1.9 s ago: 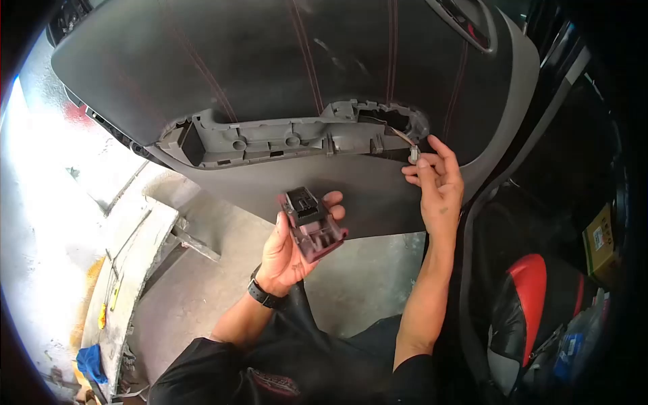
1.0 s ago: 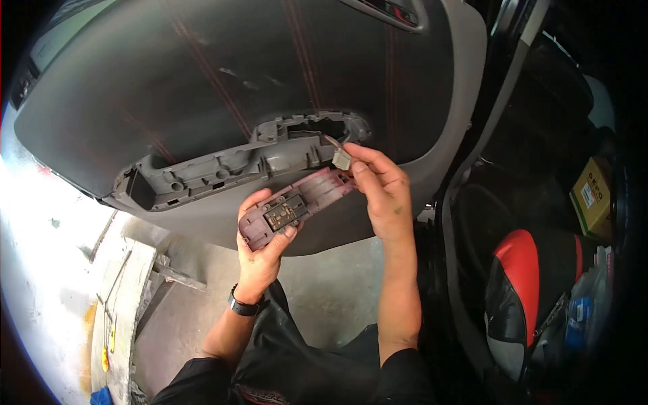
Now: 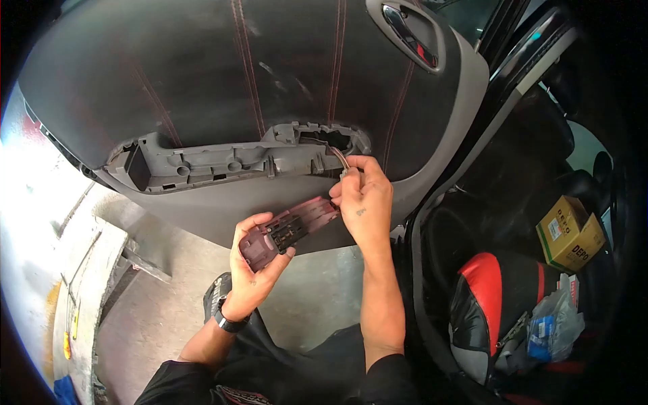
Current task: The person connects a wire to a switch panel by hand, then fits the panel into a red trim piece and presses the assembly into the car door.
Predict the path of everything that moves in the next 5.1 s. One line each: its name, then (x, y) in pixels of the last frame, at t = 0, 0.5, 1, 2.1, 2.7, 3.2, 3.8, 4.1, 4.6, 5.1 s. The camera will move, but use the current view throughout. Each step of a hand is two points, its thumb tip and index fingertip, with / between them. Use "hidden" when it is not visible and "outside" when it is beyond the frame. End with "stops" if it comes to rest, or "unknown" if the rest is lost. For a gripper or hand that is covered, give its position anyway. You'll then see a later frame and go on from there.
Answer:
red window switch panel: (287, 231) (263, 238) (302, 225) (315, 218) (325, 212) (339, 208) stops
gray wire connector: (347, 174) (342, 187) (338, 186) (345, 187) (342, 184) (342, 181) (342, 184) stops
left hand: (292, 252)/(268, 215) (264, 259)/(245, 224) (311, 242)/(283, 212) (329, 231)/(299, 207) (338, 220)/(313, 204) (352, 220)/(326, 207) (309, 217)/(323, 207) (314, 217)/(331, 199) (309, 216)/(333, 200) (309, 214)/(332, 199)
right hand: (346, 169)/(344, 164) (348, 179)/(342, 181) (344, 180)/(347, 176) (348, 172)/(350, 182) stops

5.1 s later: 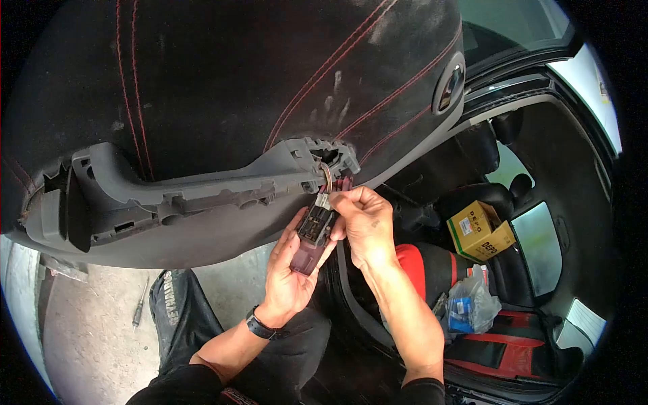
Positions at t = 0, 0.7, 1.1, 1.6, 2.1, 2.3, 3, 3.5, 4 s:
red window switch panel: (317, 226) (317, 226) (317, 225) (319, 226) (320, 226) (319, 226) (322, 227) (332, 229) (336, 228)
left hand: (293, 233)/(306, 210) (295, 235)/(306, 208) (294, 233)/(301, 203) (294, 232)/(307, 203) (303, 228)/(312, 201) (303, 227)/(312, 199) (303, 230)/(313, 202) (314, 233)/(321, 204) (318, 234)/(326, 204)
right hand: (331, 193)/(336, 201) (332, 191)/(331, 193) (333, 193)/(324, 193) (334, 191)/(327, 193) (332, 193)/(326, 195) (333, 197)/(328, 198) (331, 194)/(326, 196) (339, 191)/(335, 199) (339, 191)/(338, 203)

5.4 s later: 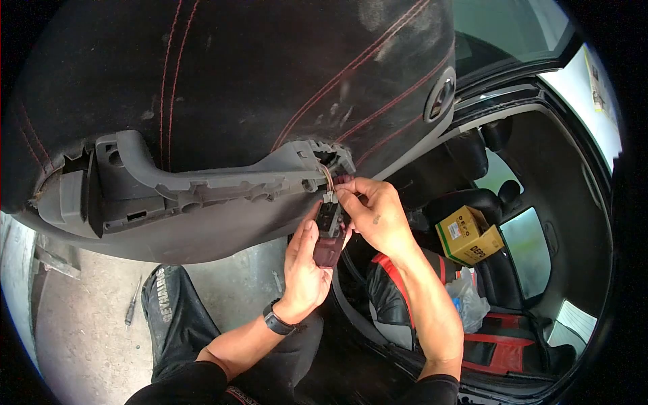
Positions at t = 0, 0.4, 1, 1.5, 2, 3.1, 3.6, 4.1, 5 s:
right hand: (341, 198)/(337, 197) (342, 195)/(339, 194) (334, 189)/(334, 189) (340, 194)/(331, 191) (352, 208)/(333, 189) (347, 213)/(334, 189) (335, 218)/(335, 192) (321, 237)/(334, 192) (323, 226)/(349, 168)

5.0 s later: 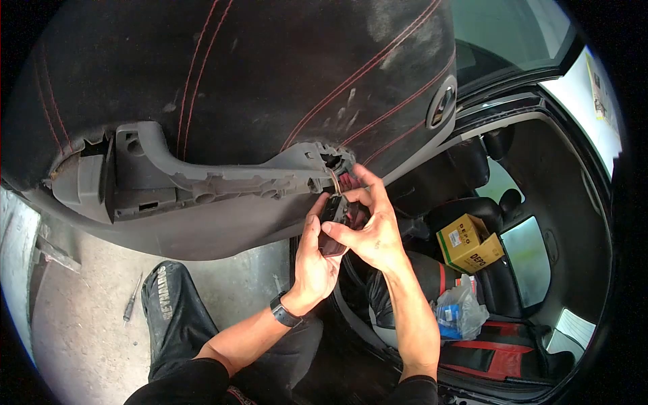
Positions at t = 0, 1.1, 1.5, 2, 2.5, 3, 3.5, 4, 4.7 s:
red window switch panel: (337, 215) (367, 215) (365, 181) (362, 165) (359, 163) (343, 154) (350, 155) (341, 159) (322, 144)
left hand: (307, 215)/(327, 194) (350, 217)/(358, 184) (389, 172)/(375, 157) (356, 186)/(362, 150) (347, 171)/(349, 149) (306, 196)/(325, 135) (324, 162)/(327, 130) (317, 167)/(316, 141) (317, 153)/(308, 137)
right hand: (326, 227)/(353, 172) (326, 218)/(369, 188) (353, 187)/(375, 168) (361, 174)/(379, 160) (360, 177)/(375, 157) (357, 171)/(370, 150) (361, 172)/(368, 157) (352, 178)/(358, 163) (360, 177)/(355, 165)

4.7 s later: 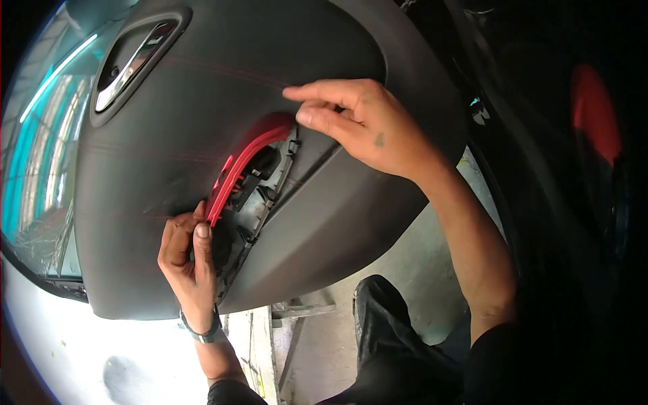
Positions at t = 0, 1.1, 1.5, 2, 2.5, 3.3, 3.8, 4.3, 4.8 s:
red window switch panel: (241, 162) (222, 181) (218, 199) (227, 193) (232, 189) (206, 205) (207, 202) (185, 214) (218, 182)
left hand: (202, 221)/(204, 207) (206, 222)/(200, 211) (207, 271)/(172, 236) (266, 332)/(213, 302) (264, 322)/(197, 271) (214, 259)/(200, 251) (216, 261)/(202, 257) (198, 258)/(185, 233) (208, 250)/(192, 221)
right hand: (296, 120)/(291, 108) (254, 159)/(241, 131) (239, 199)/(217, 181) (248, 195)/(221, 180) (247, 199)/(219, 178) (228, 226)/(203, 220) (227, 226)/(204, 216) (169, 177)/(166, 145) (264, 166)/(241, 117)

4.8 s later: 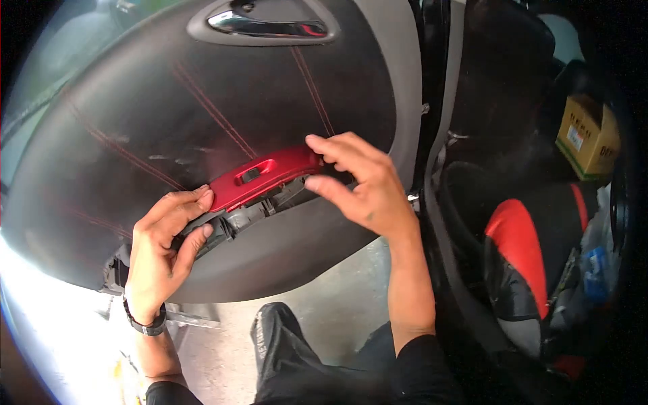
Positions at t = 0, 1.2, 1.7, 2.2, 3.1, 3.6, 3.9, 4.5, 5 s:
red window switch panel: (263, 175) (259, 174) (256, 177) (258, 176) (250, 179) (246, 178) (257, 172) stops
left hand: (207, 229)/(208, 195) (236, 206)/(235, 174) (233, 208)/(232, 180) (236, 204)/(237, 180) (218, 201)/(236, 168) (211, 202)/(232, 168) (227, 208)/(218, 180) (224, 202)/(215, 185) (214, 202)/(205, 186)
right hand: (311, 184)/(313, 140) (308, 173)/(289, 146) (298, 168)/(288, 147) (294, 173)/(284, 150) (276, 171)/(269, 160) (271, 174)/(262, 161) (302, 174)/(303, 137) (308, 164)/(306, 143) (309, 166)/(315, 150)

